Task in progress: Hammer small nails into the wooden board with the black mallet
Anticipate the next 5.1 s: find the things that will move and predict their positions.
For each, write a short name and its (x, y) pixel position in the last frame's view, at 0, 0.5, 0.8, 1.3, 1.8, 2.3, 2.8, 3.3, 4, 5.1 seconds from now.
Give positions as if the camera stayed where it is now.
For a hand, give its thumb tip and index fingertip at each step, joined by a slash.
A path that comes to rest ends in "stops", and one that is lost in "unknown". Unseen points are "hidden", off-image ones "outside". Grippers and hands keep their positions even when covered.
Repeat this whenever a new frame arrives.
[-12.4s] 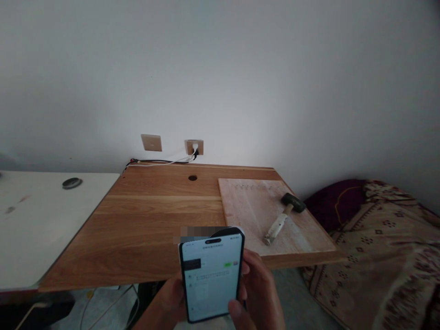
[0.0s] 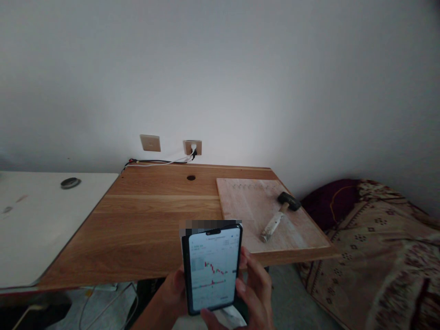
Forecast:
smartphone: (212, 269) (213, 269) (215, 270) (217, 272) (215, 272) (214, 271) (214, 270) (216, 271) (215, 273) (218, 277)
left hand: (169, 276)/(224, 258) (176, 274)/(233, 270) unknown
right hand: (213, 300)/(234, 283) (224, 296)/(242, 274) (207, 292)/(212, 266) (237, 300)/(232, 294) (219, 302)/(252, 263) (214, 304)/(249, 262) (213, 301)/(248, 265) (228, 294)/(246, 264) (236, 286)/(243, 258) unknown

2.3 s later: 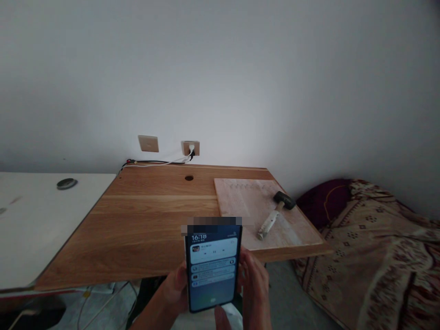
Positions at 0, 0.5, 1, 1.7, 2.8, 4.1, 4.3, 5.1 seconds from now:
smartphone: (212, 266) (212, 266) (214, 266) (213, 268) (215, 271) (216, 277) (216, 276) (220, 277)
left hand: (173, 271)/(227, 262) (175, 271)/(229, 263) (179, 273)/(235, 260) (178, 274)/(225, 263) (176, 276)/(234, 263) (184, 281)/(243, 267) (190, 278)/(243, 267) (186, 285)/(243, 272)
right hand: (212, 298)/(245, 256) (211, 296)/(244, 259) (226, 288)/(243, 259) (233, 281)/(239, 253) unknown

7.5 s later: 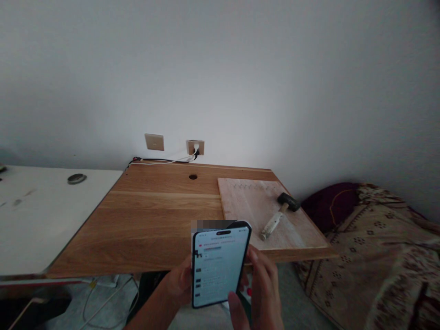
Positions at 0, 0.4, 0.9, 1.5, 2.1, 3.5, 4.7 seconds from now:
left hand: (183, 272)/(245, 260) (184, 271)/(241, 260) (180, 264)/(229, 254) (183, 264)/(237, 259) (183, 270)/(240, 259) (181, 261)/(240, 257) (179, 264)/(240, 259)
right hand: (238, 284)/(251, 251) (235, 283)/(244, 254) (227, 288)/(248, 256) (227, 286)/(247, 256) (234, 289)/(250, 250) (241, 305)/(247, 250) (238, 300)/(244, 251)

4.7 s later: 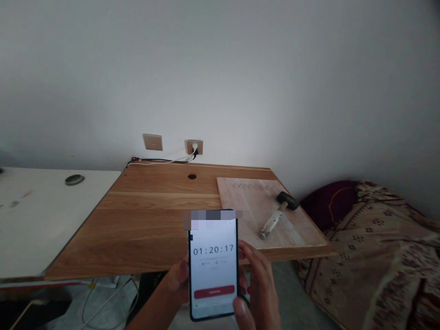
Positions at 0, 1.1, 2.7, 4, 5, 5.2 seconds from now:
smartphone: (213, 266) (213, 266) (234, 308) hidden hidden hidden
pale wooden board: (265, 210) (265, 210) (265, 210) (260, 213) (211, 207) (205, 203)
black mallet with pale handle: (278, 213) (278, 213) (278, 213) (278, 213) (225, 207) (216, 203)
left hand: (178, 265)/(239, 259) (180, 264)/(236, 257) outside/(228, 290) (224, 289)/(238, 281) (172, 236)/(176, 228) (168, 210)/(170, 208)
right hand: (238, 300)/(243, 250) (249, 290)/(248, 244) (255, 302)/(240, 301) (304, 230)/(304, 223) (258, 231)/(255, 226) (252, 208)/(254, 204)

